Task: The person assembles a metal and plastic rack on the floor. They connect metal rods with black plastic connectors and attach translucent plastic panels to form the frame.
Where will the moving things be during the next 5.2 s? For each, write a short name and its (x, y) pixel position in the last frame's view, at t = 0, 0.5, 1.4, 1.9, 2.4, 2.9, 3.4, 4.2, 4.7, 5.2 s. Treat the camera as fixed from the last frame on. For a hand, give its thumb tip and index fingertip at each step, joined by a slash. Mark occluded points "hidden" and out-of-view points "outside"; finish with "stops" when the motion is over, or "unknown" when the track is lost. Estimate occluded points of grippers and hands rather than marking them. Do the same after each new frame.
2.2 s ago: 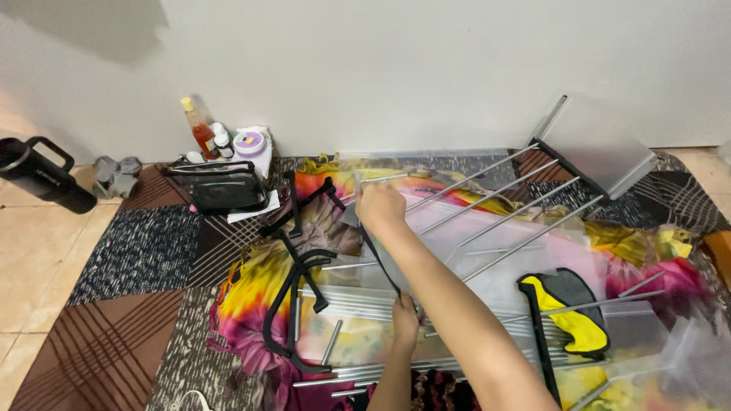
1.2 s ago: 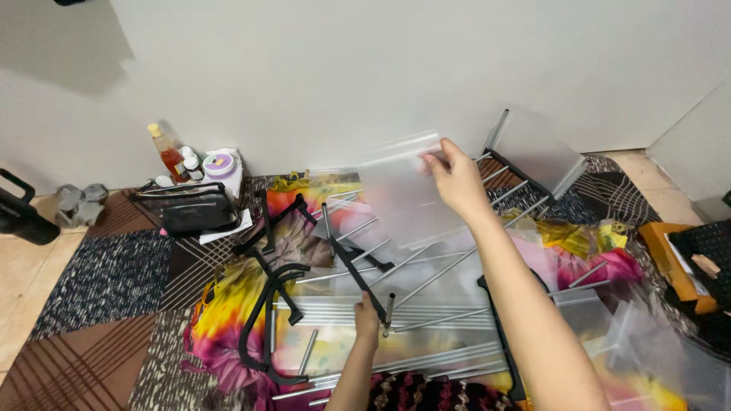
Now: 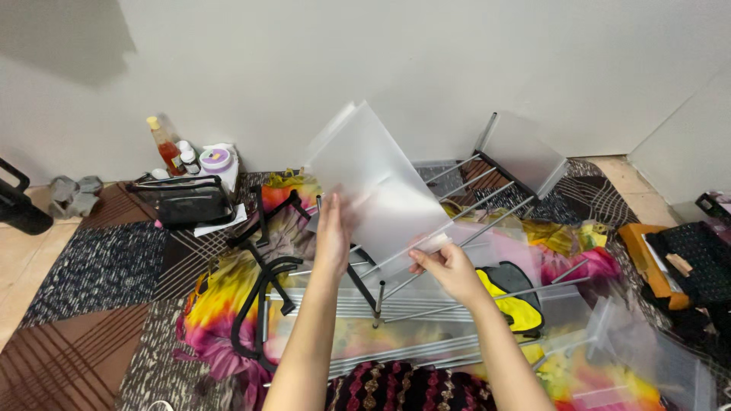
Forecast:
translucent plastic side panel: (377, 188) (371, 232) (351, 221) (350, 225) (344, 229) (359, 234) (366, 228) stops
left hand: (333, 198)/(335, 189) (330, 237)/(337, 235) (321, 245)/(331, 240) (320, 251)/(329, 245) (313, 244)/(318, 232) (328, 220)/(333, 212) (330, 219)/(322, 209) (325, 220)/(318, 209) (321, 213)/(319, 205) (321, 214)/(318, 205)
right hand: (416, 255)/(414, 250) (401, 268)/(404, 262) (392, 270)/(399, 257) (389, 268)/(395, 256) (372, 291)/(384, 272) (337, 169)/(355, 167) (342, 167)/(342, 168) (346, 167)/(348, 173) (348, 164)/(349, 156) (338, 164)/(336, 153)

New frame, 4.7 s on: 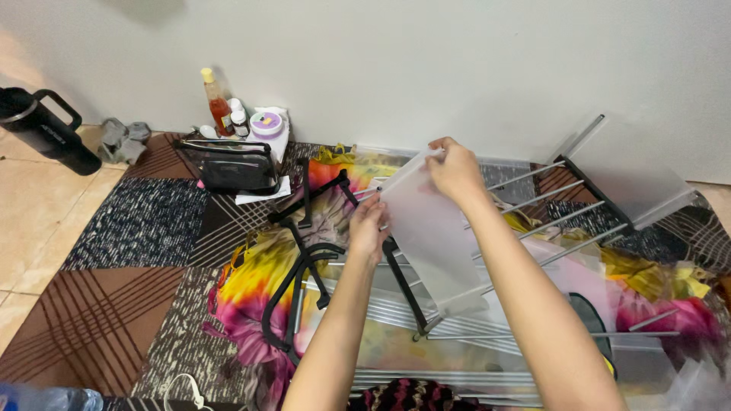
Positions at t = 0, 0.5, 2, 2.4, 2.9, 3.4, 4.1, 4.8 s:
translucent plastic side panel: (433, 236) (432, 232) (428, 234) (424, 234) (424, 234) (415, 238) (408, 241) (398, 257)
left hand: (384, 205)/(381, 195) (383, 206)/(381, 195) (377, 206)/(375, 193) (375, 205)/(374, 193) (374, 207)/(372, 193) (369, 197)/(373, 190) (361, 180)/(379, 181) (360, 202)/(369, 199)
right hand: (432, 158)/(433, 147) (424, 158)/(422, 143) (426, 164)/(420, 147) (409, 157)/(400, 142) (414, 159)/(404, 143) (371, 173)/(379, 142) (439, 319)/(446, 312) (428, 329)/(441, 338)

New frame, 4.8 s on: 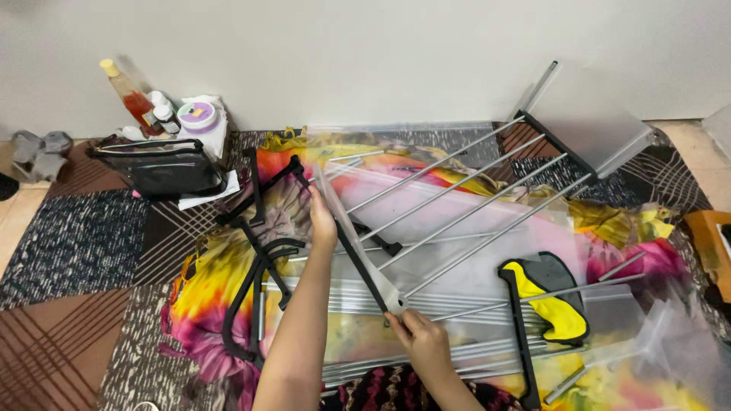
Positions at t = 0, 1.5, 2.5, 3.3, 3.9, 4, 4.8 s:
translucent plastic side panel: (356, 243) (351, 252) (305, 203) (311, 197) (290, 205) (291, 205) (282, 206)
metal rod rack frame: (463, 200) (462, 204) (446, 196) (447, 200) (434, 211) (435, 211) (429, 214)
left hand: (311, 190)/(324, 184) (315, 213)/(326, 208) (312, 218)/(333, 224) (333, 239)/(330, 224) (298, 255)/(303, 257) (298, 254)/(302, 259) (291, 251)/(295, 257)
right hand: (391, 316)/(405, 323) (389, 321)/(403, 318) (326, 300)/(335, 278) (436, 252)/(429, 238) (419, 267)/(409, 253) (417, 265)/(408, 254) (425, 271)/(411, 255)

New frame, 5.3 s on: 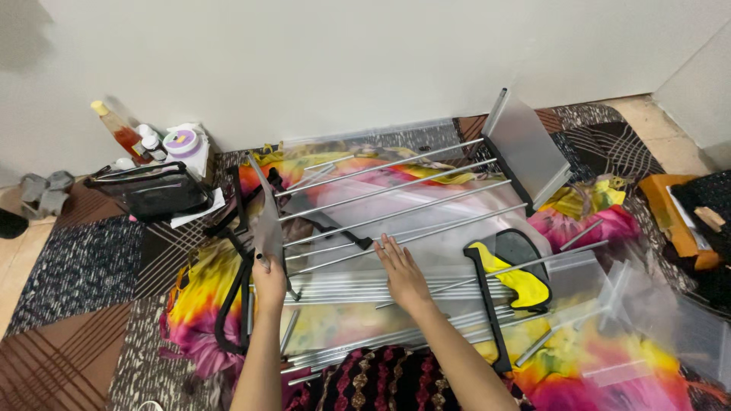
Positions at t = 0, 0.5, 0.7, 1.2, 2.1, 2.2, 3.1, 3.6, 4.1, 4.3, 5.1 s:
metal rod rack frame: (400, 208) (399, 203) (399, 204) (398, 198) (395, 206) (390, 206) (382, 201) stops
black U-shaped plastic handle: (228, 305) (228, 305) (228, 305) (228, 305) (228, 305) (228, 305) (223, 309) (149, 297) (312, 234) (380, 261) (404, 318)
black plastic connector bar: (241, 251) (241, 251) (241, 251) (241, 251) (241, 251) (241, 251) (241, 251) (241, 251) (241, 251) (234, 284) (238, 303)
black plastic connector bar: (490, 306) (490, 306) (490, 306) (490, 306) (467, 316) (463, 315) (402, 318) stops
long translucent plastic sheet: (443, 277) (443, 278) (443, 280) (444, 286) (437, 309) (434, 308) (424, 305) (412, 311) stops
left hand: (272, 256)/(273, 249) (269, 251)/(273, 249) (270, 248)/(274, 251) (268, 239)/(271, 245) (267, 251)/(256, 237) (266, 254)/(259, 241) (214, 339)/(198, 343) (152, 345)/(178, 335) (299, 321)/(299, 311) (265, 311)/(254, 316) (200, 335)/(197, 334)
right hand: (396, 277)/(378, 244) (422, 279)/(421, 262) (409, 286)/(412, 269) (440, 299)/(434, 282) (416, 302)/(405, 289) (417, 301)/(407, 289) (410, 301)/(405, 287) (338, 275)/(335, 270) (331, 254)/(327, 241) (389, 271)/(383, 268) (411, 318)/(408, 301)

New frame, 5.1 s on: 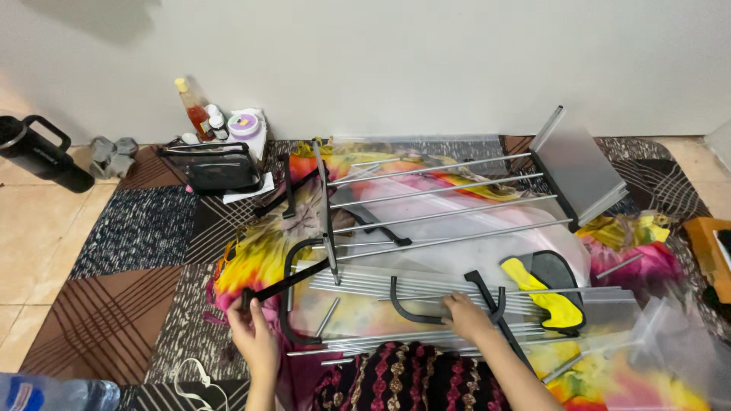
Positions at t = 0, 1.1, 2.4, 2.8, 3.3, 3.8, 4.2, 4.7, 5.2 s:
translucent plastic side panel: (326, 209) (329, 196) (375, 227) (371, 229) (370, 229) (369, 228) (370, 231) (379, 236) (384, 244)
metal rod rack frame: (445, 205) (449, 205) (476, 212) stops
black plastic connector bar: (291, 280) (414, 217) (393, 218) (385, 222) (385, 221) (382, 220) (385, 222) (382, 222) (390, 233)
left hand: (255, 304)/(252, 303) (343, 247)/(334, 239) (411, 285)/(382, 254) (414, 285)/(381, 256) (413, 284)/(379, 256) (412, 285)/(380, 256) (395, 298)/(379, 253) (334, 191)/(335, 182) (344, 183)/(352, 176)
right hand: (446, 321)/(445, 304) (428, 223)/(401, 215) (395, 230)/(394, 218) (390, 234)/(387, 222) (386, 235)/(385, 224) (383, 237)/(383, 225) (384, 242)/(387, 222) (376, 223)/(382, 194) (353, 171)/(358, 166)

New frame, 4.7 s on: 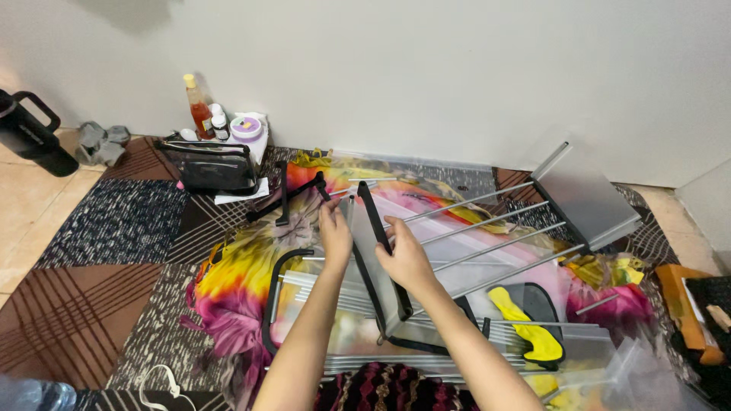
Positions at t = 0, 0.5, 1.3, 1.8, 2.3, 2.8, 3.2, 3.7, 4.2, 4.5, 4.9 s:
translucent plastic side panel: (376, 260) (378, 268) (381, 277) (382, 278) (381, 279) (380, 278) (378, 280) (378, 282) (356, 242) (349, 224) (344, 223)
metal rod rack frame: (474, 245) (472, 242) (470, 243) (471, 241) (472, 243) (472, 242) (472, 243) (472, 247) (466, 236) (463, 241) (460, 237)
black plastic connector bar: (384, 247) (386, 257) (385, 258) (384, 259) (384, 260) (384, 260) (382, 263) (385, 268) (365, 231) (355, 217) (351, 217)
left hand: (336, 209)/(338, 201) (346, 203)/(354, 196) (347, 205)/(352, 198) (345, 207)/(352, 199) (345, 208)/(350, 202) (342, 209)/(348, 202) (338, 208)/(350, 203) (352, 236)/(335, 216) (387, 294)/(369, 257) (375, 281)/(355, 252) (372, 270)/(362, 254)
right hand: (379, 247)/(387, 219) (358, 192)/(363, 188) (350, 196)/(355, 189) (349, 198)/(353, 189) (347, 198)/(350, 191) (343, 200)/(346, 192) (343, 201)/(349, 195) (345, 196)/(360, 189) (373, 275)/(390, 284) (359, 261)/(378, 269) (357, 260)/(371, 268)

